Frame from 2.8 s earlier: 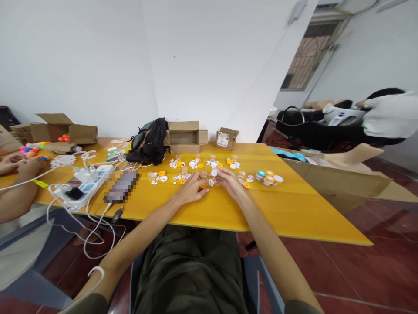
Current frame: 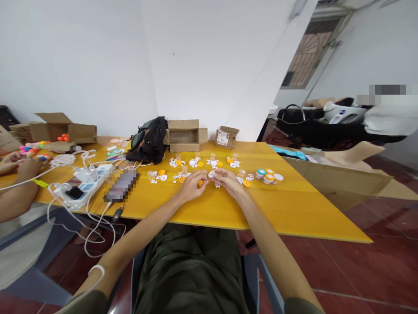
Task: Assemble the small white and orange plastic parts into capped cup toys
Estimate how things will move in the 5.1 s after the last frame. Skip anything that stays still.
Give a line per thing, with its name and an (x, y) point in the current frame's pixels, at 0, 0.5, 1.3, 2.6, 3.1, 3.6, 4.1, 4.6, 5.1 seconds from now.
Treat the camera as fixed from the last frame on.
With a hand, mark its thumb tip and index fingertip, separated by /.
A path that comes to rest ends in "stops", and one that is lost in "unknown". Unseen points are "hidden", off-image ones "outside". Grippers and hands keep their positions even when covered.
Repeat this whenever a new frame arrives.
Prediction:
white plastic disc: (211, 174) (211, 174) (209, 179) (209, 178) (213, 174) (211, 177) (208, 180) (215, 190) (214, 188)
left hand: (205, 182)/(207, 184) (208, 188)/(209, 190) (206, 183)/(209, 182) (207, 181)/(207, 184) (210, 189)/(209, 192) (209, 185)/(210, 178) (209, 183)/(210, 182) (214, 191)/(214, 195) (211, 186)/(214, 189)

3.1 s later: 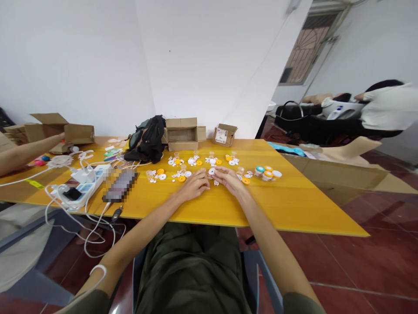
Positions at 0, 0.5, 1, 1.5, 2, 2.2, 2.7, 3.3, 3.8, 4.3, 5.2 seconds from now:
white plastic disc: (212, 172) (210, 175) (207, 178) (214, 188) stops
small clear plastic cup: hidden hidden hidden (215, 171) (215, 172) (208, 174) (206, 177) stops
left hand: (209, 188)/(208, 191) (209, 183)/(209, 176) (208, 181)/(209, 181) (213, 189)/(213, 193) (210, 185)/(213, 187) (207, 178)/(210, 178) (208, 178)/(206, 181) (207, 178)/(209, 179) (207, 178)/(209, 179) (205, 177)/(209, 178) (205, 177)/(206, 181)
right hand: (210, 172)/(214, 169) (208, 176)/(209, 172) (207, 175)/(207, 177) (213, 167)/(216, 167) (210, 172)/(213, 168) (207, 178)/(207, 173) (207, 179)/(203, 173) (206, 180)/(206, 177) (206, 179)/(205, 177) (205, 178)/(205, 177) (208, 174)/(207, 173)

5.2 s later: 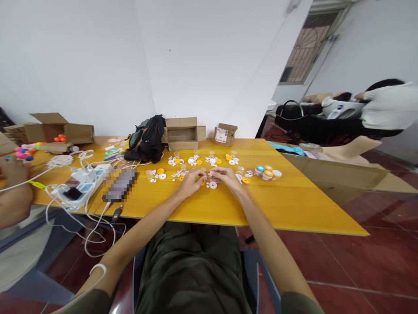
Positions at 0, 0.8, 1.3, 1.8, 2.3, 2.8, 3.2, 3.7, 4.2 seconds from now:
left hand: (205, 177)/(206, 180) (206, 182)/(207, 187) (204, 179)/(207, 183) (199, 177)/(207, 177) (196, 175)/(203, 176) (202, 183)/(205, 185) (202, 184)/(208, 183) (205, 185)/(209, 187) (207, 187)/(210, 187)
right hand: (208, 173)/(207, 173) (205, 176)/(209, 177) (205, 185)/(207, 189) (200, 217)/(192, 201) (200, 195)/(195, 185) (209, 189)/(206, 180) (209, 186)/(203, 179) (227, 182)/(221, 175) (258, 170)/(255, 168)

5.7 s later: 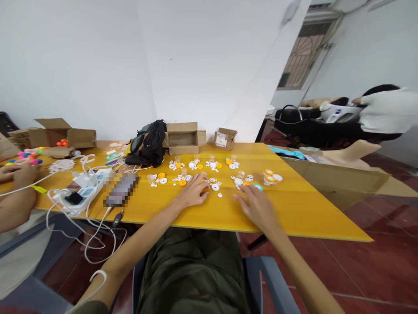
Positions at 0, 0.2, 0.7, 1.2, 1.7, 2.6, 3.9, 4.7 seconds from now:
teal-capped clear cup toy: (259, 188) (259, 188) (259, 188) (259, 188) (259, 188) (257, 190) (218, 196) (218, 196)
small white plastic gear: (220, 195) (220, 195) (212, 189) (212, 190) (212, 190) (212, 190) hidden hidden
left hand: (205, 193)/(209, 193) (205, 192)/(210, 191) (203, 189)/(209, 187) (201, 185)/(208, 176) (202, 186)/(209, 175) (213, 194)/(213, 177) (224, 202)/(221, 196) (223, 202)/(221, 196)
right hand: (236, 193)/(235, 189) (221, 194)/(219, 195) (213, 190)/(212, 193) (221, 188)/(217, 186) (225, 187)/(219, 183) (253, 194)/(251, 187) (233, 188)/(244, 175) (225, 183)/(233, 170)

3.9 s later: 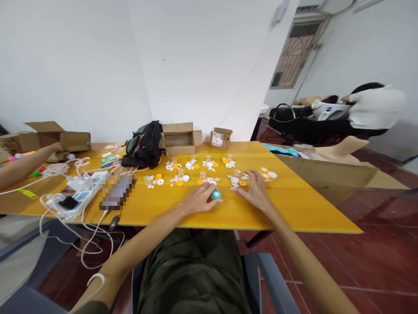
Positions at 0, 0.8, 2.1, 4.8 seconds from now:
teal-capped clear cup toy: (216, 195) (216, 195) (212, 188) (290, 201)
right hand: (230, 187)/(240, 174) (223, 182)/(230, 169) (216, 191)/(218, 191) unknown

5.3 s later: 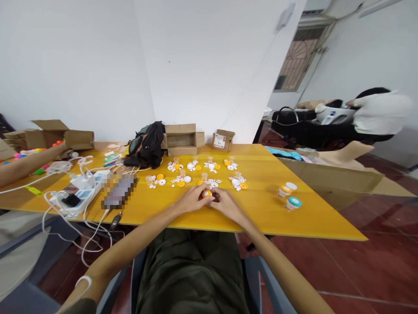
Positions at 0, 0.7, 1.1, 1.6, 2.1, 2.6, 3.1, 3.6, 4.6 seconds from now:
left hand: (213, 198)/(212, 195) (209, 196)/(206, 197) (212, 203)/(208, 197) (210, 204)/(208, 202) (211, 206)/(207, 203) (211, 206)/(209, 202) (209, 206)/(207, 203) (208, 204)/(207, 200) (209, 207)/(209, 199)
right hand: (204, 202)/(207, 200) (205, 202)/(208, 198) (208, 198)/(208, 193) (207, 198)/(205, 197) (207, 200)/(207, 199) (208, 200)/(205, 198) (213, 195)/(214, 190) (214, 196)/(212, 186) (207, 202)/(206, 206)

